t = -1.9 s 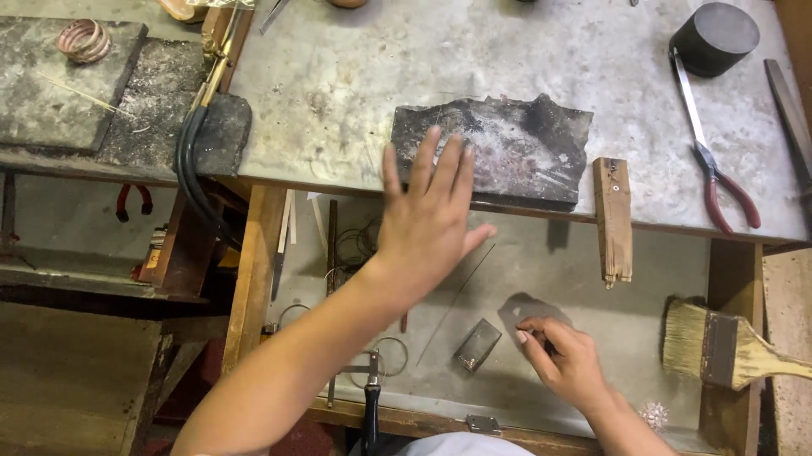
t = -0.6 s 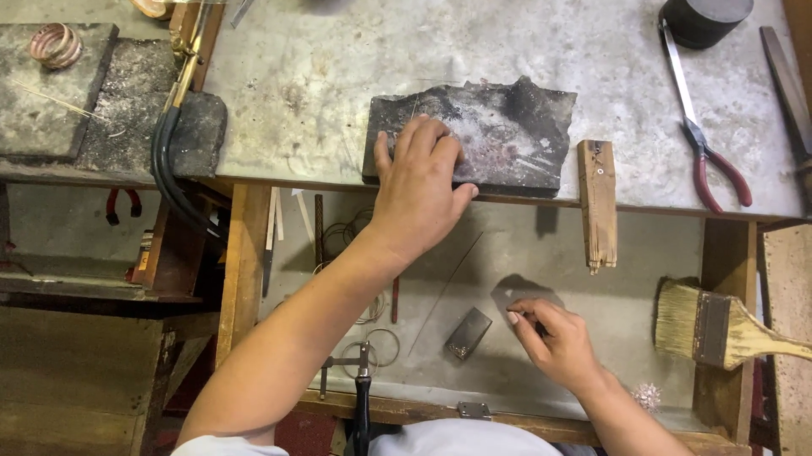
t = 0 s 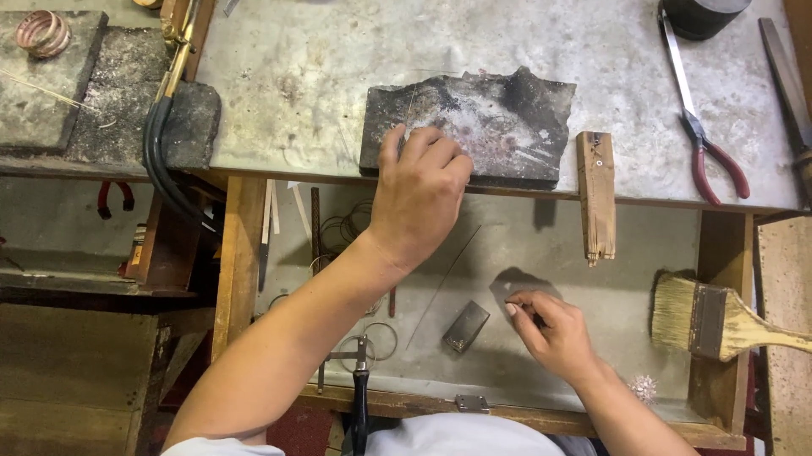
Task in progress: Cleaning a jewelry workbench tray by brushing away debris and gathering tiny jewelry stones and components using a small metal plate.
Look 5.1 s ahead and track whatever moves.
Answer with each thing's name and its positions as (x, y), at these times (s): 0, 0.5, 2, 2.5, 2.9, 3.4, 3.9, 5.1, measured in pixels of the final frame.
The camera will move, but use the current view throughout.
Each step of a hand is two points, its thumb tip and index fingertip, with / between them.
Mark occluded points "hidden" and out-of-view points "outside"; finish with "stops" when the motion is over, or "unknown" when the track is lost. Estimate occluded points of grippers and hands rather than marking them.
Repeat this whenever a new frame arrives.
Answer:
small metal scoop: (466, 326) (466, 326) (466, 326) (466, 326) (466, 326) (486, 315) (502, 319) (535, 286)
thin straight wire: (409, 117) (404, 136) (404, 143) stops
left hand: (450, 169)/(458, 178) (452, 182)/(455, 178) outside (208, 87)/(232, 86) (416, 352)/(413, 335) (476, 329)/(476, 293) (510, 340)/(488, 271) (481, 298)/(479, 288)
right hand: (513, 310)/(512, 306) (514, 310)/(513, 305) (527, 302)/(524, 298) (508, 310)/(508, 305) (493, 323)/(490, 315) (513, 324)/(514, 317) (517, 309)/(500, 305) (552, 317)/(578, 270)

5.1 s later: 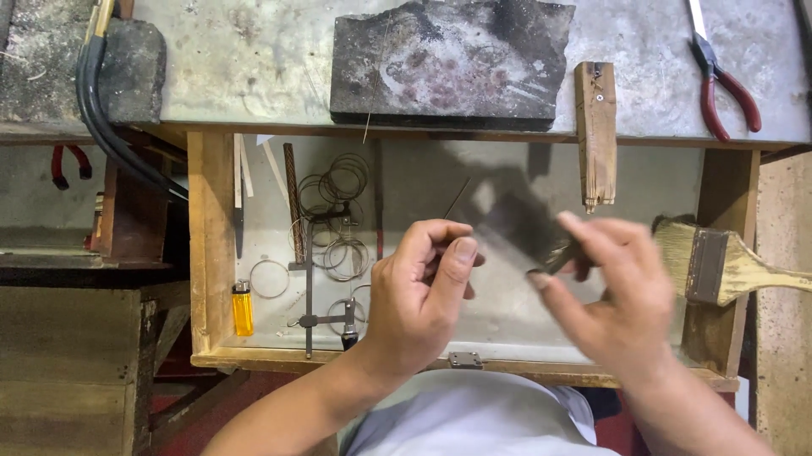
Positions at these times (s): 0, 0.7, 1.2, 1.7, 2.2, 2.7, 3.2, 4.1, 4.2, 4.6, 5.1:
small metal scoop: (527, 236) (571, 60) (569, 50) (566, 44) (567, 41) (569, 35) (587, 30) (622, 98) (644, 76) (668, 44) (668, 44)
bunch of tiny metal beads: hidden (605, 63) (602, 51) (600, 44) (599, 33) (595, 32) (528, 51) (528, 51) (528, 51) (528, 51) hidden
left hand: (466, 249)/(464, 240) (487, 218)/(435, 114) (561, 164)/(515, 19) (545, 168)/(515, 22) (541, 168)/(515, 22) (537, 164)/(515, 23) (548, 160)/(510, 20) (427, 220)/(428, 213) (399, 234)/(406, 236) (311, 267)/(313, 253) (255, 305)/(232, 294)
right hand: (544, 268)/(574, 215) (599, 92)/(597, 33) (595, 84)/(586, 23) (591, 78)/(585, 14) (593, 73)/(585, 12) (595, 65)/(579, 4) (612, 61)/outside (642, 137)/(656, 79) (652, 122)/(680, 68) (663, 88)/(698, 45) (527, 101)/(518, 53)

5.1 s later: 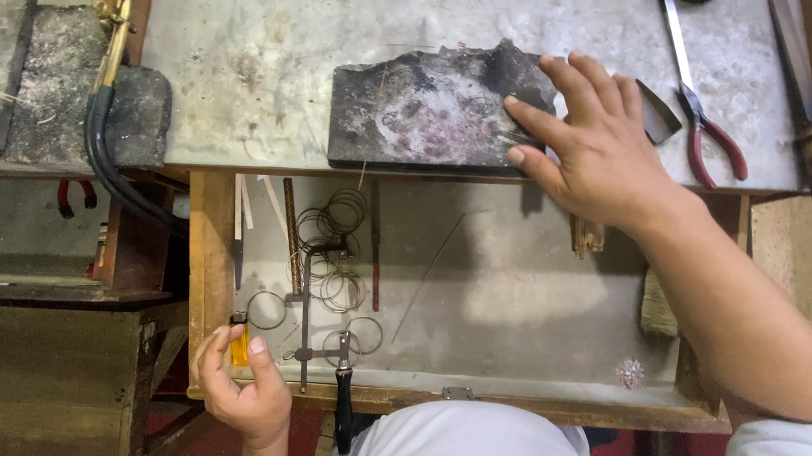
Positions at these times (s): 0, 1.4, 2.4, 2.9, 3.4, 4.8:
black-handled jeweler's saw: (336, 356) (336, 356) (336, 356) (336, 356) (336, 356) (317, 377)
left hand: (252, 342)/(229, 331) (252, 340)/(238, 333) (252, 341)/(238, 332) (251, 340)/(240, 332) (254, 340)/(251, 336) (291, 337)/(289, 335)
right hand: (516, 154)/(508, 106) (535, 165)/(525, 109) (517, 200)/(505, 141) (525, 186)/(520, 122) (589, 163)/(605, 174) (490, 350)/(481, 327)

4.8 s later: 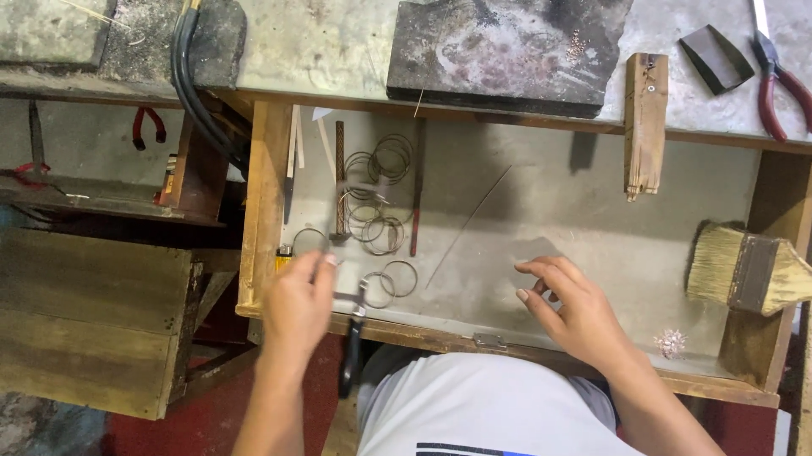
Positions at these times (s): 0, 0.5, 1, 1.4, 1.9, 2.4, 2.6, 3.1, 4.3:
black-handled jeweler's saw: (354, 304) (306, 200) (299, 166) (299, 160) (291, 158) (294, 144) stops
thin wire hoop: (311, 244) (311, 244) (311, 244) (311, 244) (311, 244) (311, 244) (311, 244) hidden (465, 87)
left hand: (333, 262)/(330, 262) (285, 162)/(274, 169) (273, 134)/(272, 117) (294, 170)/(296, 165) (281, 173)/(288, 165) (272, 142)/(278, 131) (272, 139)/(269, 127) (324, 218)/(332, 207) (449, 63)/(446, 84)

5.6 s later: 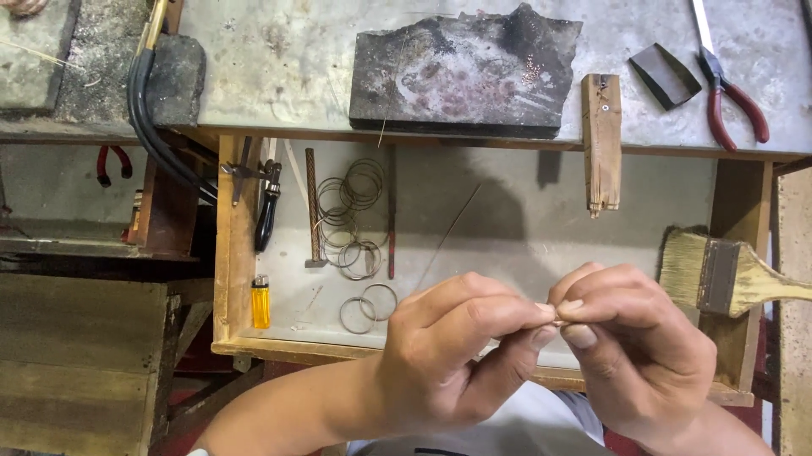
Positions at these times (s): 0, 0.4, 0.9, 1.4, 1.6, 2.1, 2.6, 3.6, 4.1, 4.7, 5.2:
thin wire hoop: (558, 322) (557, 324) (559, 314) (538, 341) (536, 352) (544, 339) (555, 334) (548, 323) (494, 188) (455, 90) (455, 90)
left hand: (544, 330)/(545, 313) (540, 332)/(543, 315) (550, 329)/(547, 316) (527, 357)/(523, 351) (529, 356)/(514, 358) (532, 346)/(520, 354) (536, 335)/(538, 340) (538, 287)/(537, 262) (489, 149)/(486, 141) (403, 68)/(403, 50) (364, 299)/(359, 291)
right hand: (577, 332)/(570, 316) (577, 332)/(571, 317) (581, 331)/(577, 317) (547, 349)/(557, 365) (545, 348)/(555, 369) (555, 339)/(568, 367) (590, 344)/(573, 354) (576, 284)/(570, 268) (604, 262)/(599, 216) (552, 288)/(541, 268) (498, 298)/(490, 281)

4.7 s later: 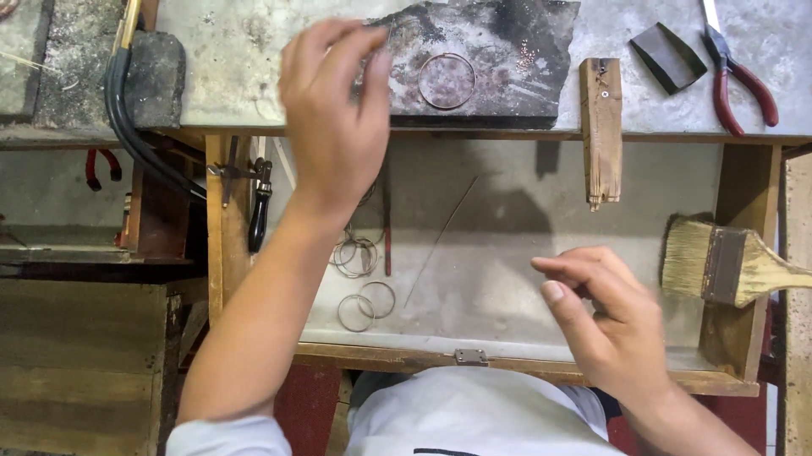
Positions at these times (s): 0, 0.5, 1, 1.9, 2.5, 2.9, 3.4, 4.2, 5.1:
thin wire hoop: (447, 81) (447, 81) (447, 81) (447, 81) (447, 81) (447, 81) (447, 81) (439, 82) (300, 56)
thin wire hoop: (376, 299) (376, 299) (373, 301) (446, 301) (448, 353) (463, 358) hidden hidden (297, 53)
left hand: (385, 60)/(384, 41) (360, 297)/(355, 289) (363, 289)/(364, 285) (457, 311)/(460, 298) (477, 358)/(475, 358) (477, 357)/(490, 364) (424, 104)/(421, 105) (441, 113)/(438, 106) (363, 279)/(351, 262)
right hand: (548, 286)/(537, 265) (495, 295)/(486, 277) (472, 300)/(462, 284) (503, 312)/(482, 304) (493, 344)/(511, 369) (516, 348)/(524, 375) (535, 278)/(532, 235) (515, 288)/(508, 260) (499, 291)/(493, 267)

